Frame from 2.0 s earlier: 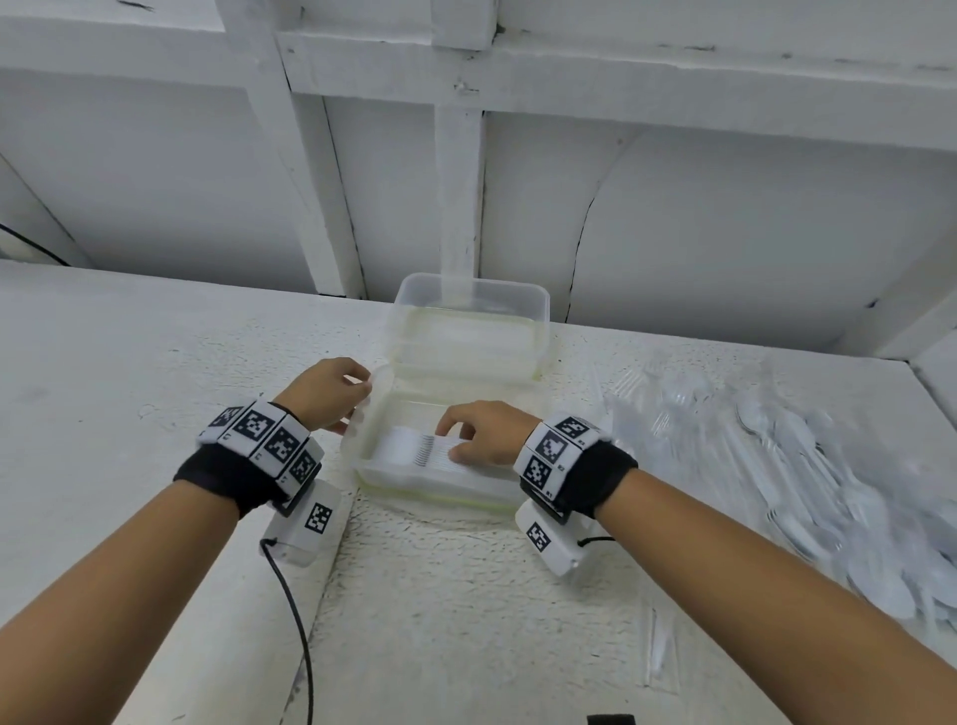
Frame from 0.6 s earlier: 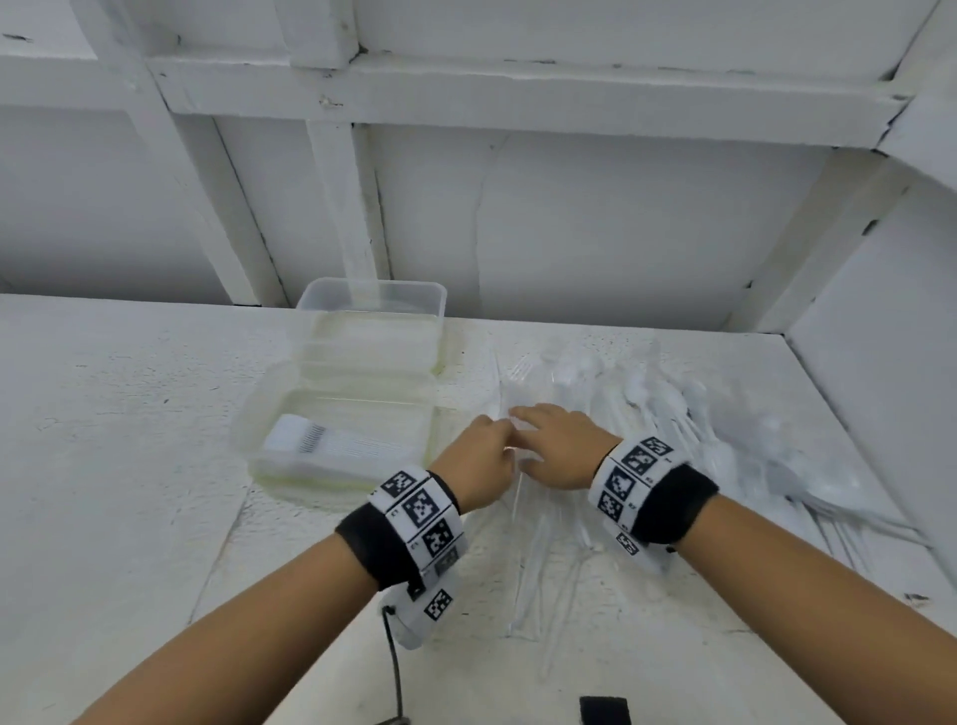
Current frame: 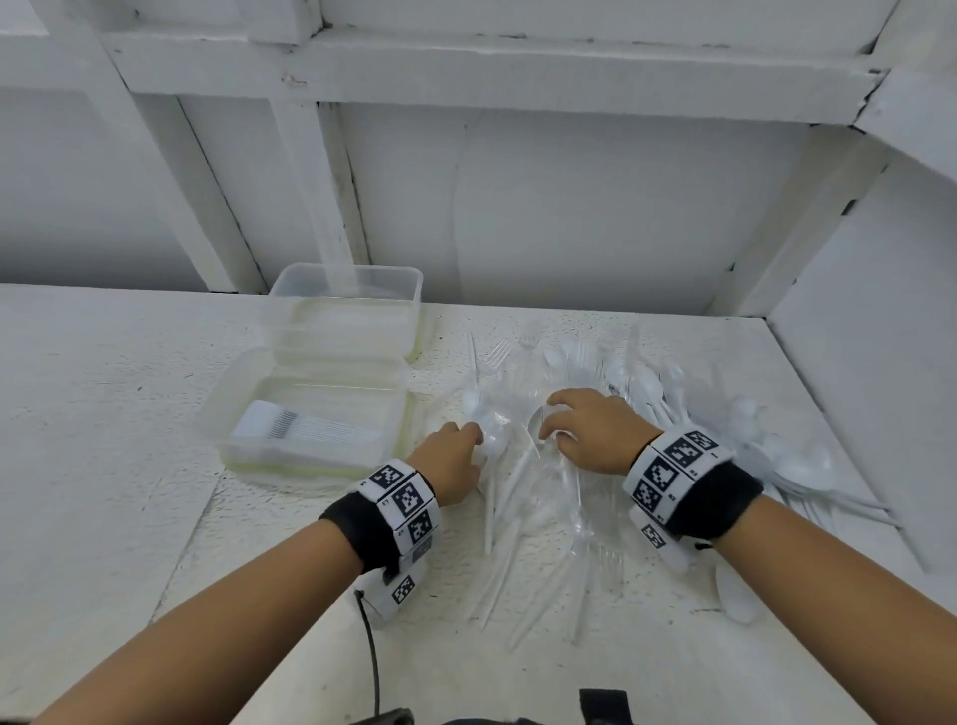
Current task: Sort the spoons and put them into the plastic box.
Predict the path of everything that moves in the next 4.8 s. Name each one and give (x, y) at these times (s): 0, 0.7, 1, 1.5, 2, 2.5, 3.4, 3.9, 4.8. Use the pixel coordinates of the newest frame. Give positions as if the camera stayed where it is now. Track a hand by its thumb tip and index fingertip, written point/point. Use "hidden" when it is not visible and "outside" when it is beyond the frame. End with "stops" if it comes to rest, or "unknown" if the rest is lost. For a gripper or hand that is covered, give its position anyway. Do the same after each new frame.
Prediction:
white plastic spoons: (478, 411) (440, 433) (438, 426) (440, 431) (437, 436) (460, 430) (455, 406) (467, 379) (462, 383)
white plastic spoons: hidden hidden hidden (466, 411) (523, 323) (506, 360) (522, 418) (507, 417) (487, 438)
left hand: (479, 460)/(480, 435) (456, 465)/(467, 465) (451, 456)/(465, 438) (452, 466)/(467, 460) (480, 468)/(470, 480) (470, 464)/(476, 460) (465, 453)/(461, 440) (450, 402)/(454, 387) (450, 412)/(453, 399)
right hand: (554, 431)/(536, 434) (470, 390)/(465, 388) (484, 396)/(471, 395) (468, 412)/(469, 403) (510, 312)/(514, 316) (490, 369)/(493, 349) (510, 439)/(515, 419) (490, 430)/(502, 422) (487, 457)/(497, 446)

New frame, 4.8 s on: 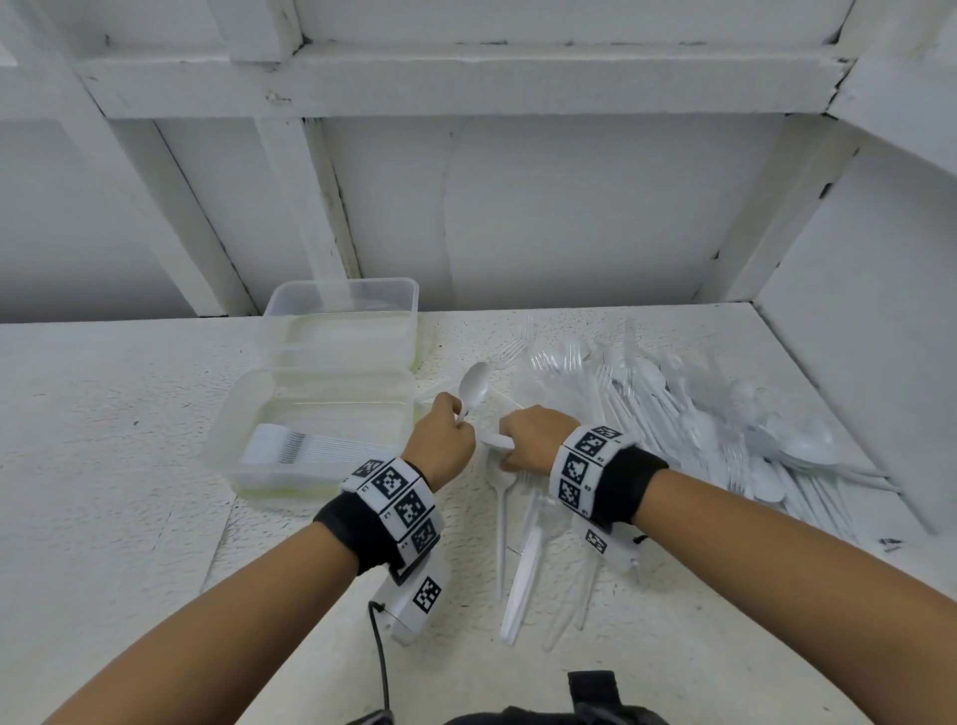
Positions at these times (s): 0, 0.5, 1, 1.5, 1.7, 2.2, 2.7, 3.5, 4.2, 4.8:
white plastic spoons: (471, 390) (495, 363) (579, 365) (566, 379) (560, 363) (480, 303) (450, 319) (547, 424) (550, 422) (505, 398)
white plastic spoons: (499, 442) (611, 339) (706, 348) (633, 370) (629, 368) (582, 366) (545, 390) (603, 366) (596, 364) (583, 364)
left hand: (462, 419)/(463, 406) (491, 386)/(492, 384) (562, 393)/(561, 398) (546, 409)/(543, 406) (543, 376)/(535, 388) (495, 316)/(483, 304) (464, 322)/(473, 334) (527, 449)/(515, 452) (541, 457)/(521, 457) (488, 423)/(477, 437)
right hand: (501, 461)/(510, 449) (599, 335)/(602, 312) (688, 346)/(682, 349) (625, 383)/(620, 386) (620, 381)/(614, 385) (576, 387)/(593, 401) (544, 411)/(564, 420) (591, 383)/(591, 392) (586, 382)/(577, 381) (576, 388)/(573, 399)

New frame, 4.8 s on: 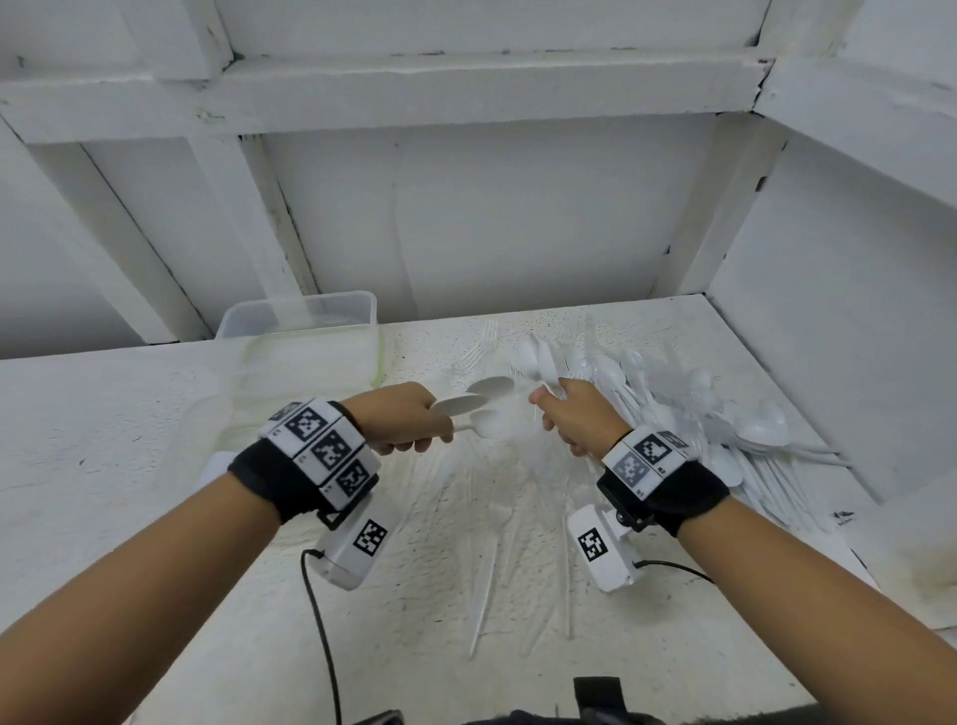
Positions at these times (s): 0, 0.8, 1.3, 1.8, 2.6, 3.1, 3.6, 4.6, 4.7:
white plastic spoons: (465, 407) (427, 408) (413, 412) (413, 427) (433, 416) (430, 416) (428, 416) (318, 367) (297, 378)
white plastic spoons: (541, 366) (469, 331) (434, 324) (442, 320) (435, 370) (443, 389) (425, 379) hidden hidden
left hand: (449, 433)/(440, 448) (420, 383)/(446, 404) (425, 372)/(446, 373) (406, 347)/(432, 366) (390, 343)/(428, 355) (402, 345)/(418, 357) (397, 343)/(423, 362) (240, 330)/(263, 347) (208, 354)/(214, 362)
right hand: (536, 390)/(534, 401) (457, 364)/(459, 364) (433, 359)/(433, 349) (436, 347)/(451, 331) (451, 385)/(449, 411) (440, 398)/(429, 389) (430, 387)/(426, 380) (348, 377)/(343, 371) (326, 384)/(323, 378)

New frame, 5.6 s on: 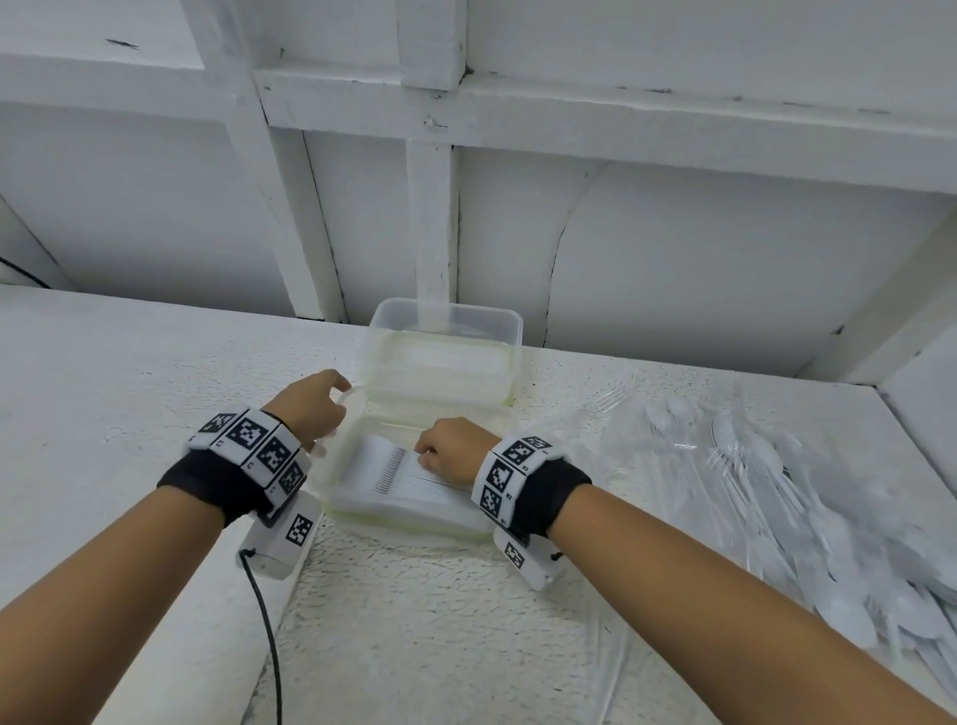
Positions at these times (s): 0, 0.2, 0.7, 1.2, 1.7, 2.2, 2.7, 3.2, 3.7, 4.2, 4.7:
white plastic spoons: hidden hidden hidden hidden hidden hidden (768, 363) (792, 355) (721, 405) (736, 377) (808, 377)
white plastic spoons: hidden hidden hidden hidden hidden hidden hidden (659, 372) (660, 353) (681, 338) (728, 407)
left hand: (335, 408)/(347, 393) (338, 405)/(347, 394) (495, 334)/(501, 331) (689, 413)/(684, 411) (682, 435)/(662, 439) (666, 406)/(648, 403) (672, 444)/(633, 400) (667, 387)/(644, 363) (662, 354)/(659, 347) (686, 352)/(681, 356) (721, 426)/(702, 426)
right hand: (419, 452)/(421, 452) (421, 452)/(418, 445) (552, 427)/(538, 394) (771, 470)/(752, 460) (716, 401)/(704, 403) (670, 403)/(693, 398) (764, 336)/(771, 334) (769, 353)/(773, 347) (723, 427)/(731, 428) (752, 387)/(748, 394) (803, 370)/(801, 358)

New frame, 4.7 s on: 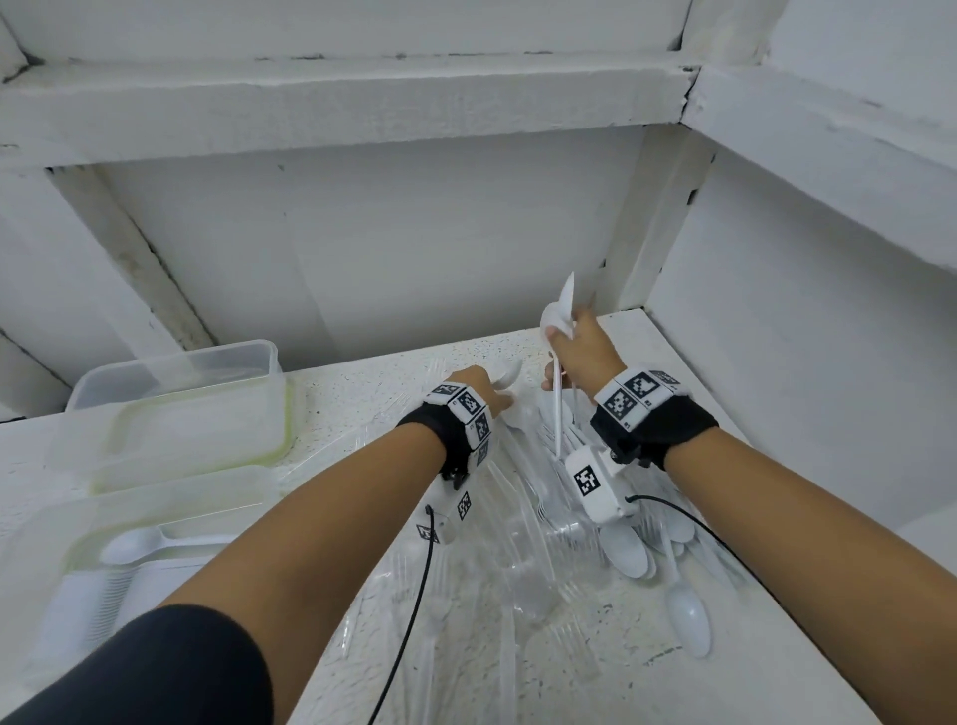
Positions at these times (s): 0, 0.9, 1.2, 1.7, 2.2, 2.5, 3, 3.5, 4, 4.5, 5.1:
white plastic spoons: (559, 329) (552, 371) (546, 378) (566, 371) (579, 390) (603, 321) (569, 325) (563, 320) (484, 303) (337, 348) (283, 368)
white plastic spoons: (507, 377) (414, 329) (426, 335) (468, 349) (528, 387) (599, 452) (615, 506) (614, 499) (392, 405) (277, 431) (240, 438)
single white plastic spoon: hidden hidden hidden hidden hidden hidden (573, 408) (569, 397) (479, 442) (337, 513) (299, 536)
left hand: (508, 396)/(486, 404) (432, 346)/(431, 355) (440, 351)/(443, 347) (476, 386)/(476, 380) (525, 421)/(513, 427) (578, 476)/(569, 463) (587, 489)/(591, 481) (584, 480)/(583, 473) (403, 459)/(391, 473) (308, 464)/(308, 470) (239, 424)/(273, 449)
right hand: (551, 325)/(552, 311) (558, 388)/(577, 399) (556, 400)/(563, 402) (570, 403)/(590, 401) (575, 416)/(596, 424) (587, 346)/(602, 360) (560, 332)/(566, 338) (548, 338)/(556, 344) (469, 321)/(469, 334) (339, 363)/(350, 387) (286, 386)/(296, 392)

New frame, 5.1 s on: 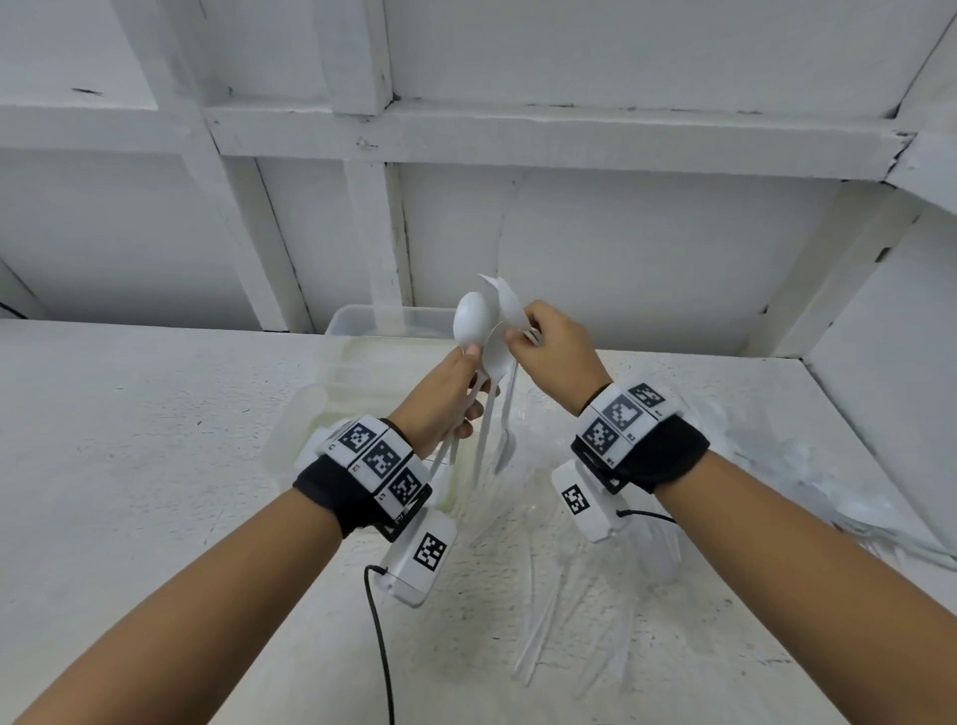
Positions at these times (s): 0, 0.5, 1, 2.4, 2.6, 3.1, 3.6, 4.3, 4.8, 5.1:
white plastic spoons: (513, 311) (520, 313) (515, 310) (610, 343) (578, 378) (568, 391) (557, 340) (546, 339) (546, 341) (521, 358)
white plastic spoons: (476, 351) (470, 367) (487, 379) (423, 349) (432, 348) (464, 346) (492, 357) (497, 374) stops
single white plastic spoon: (505, 426) (514, 429) (509, 431) (495, 364) (496, 389) (499, 451) stops
left hand: (479, 341)/(494, 365) (468, 354)/(489, 362) (484, 369)/(493, 385) (445, 356)/(448, 359) (460, 355)/(456, 360) (491, 364)/(483, 370) (495, 357)/(514, 366) (505, 375)/(518, 382) (511, 376)/(522, 381) (515, 376)/(530, 387)
right hand: (510, 325)/(517, 330) (522, 329)/(528, 343) (515, 325)/(514, 332) (569, 352)/(570, 364) (556, 404)/(555, 415) (561, 403)/(574, 430) (526, 355)/(522, 349) (540, 351)/(532, 357) (540, 355)/(540, 347) (520, 359)/(515, 357)

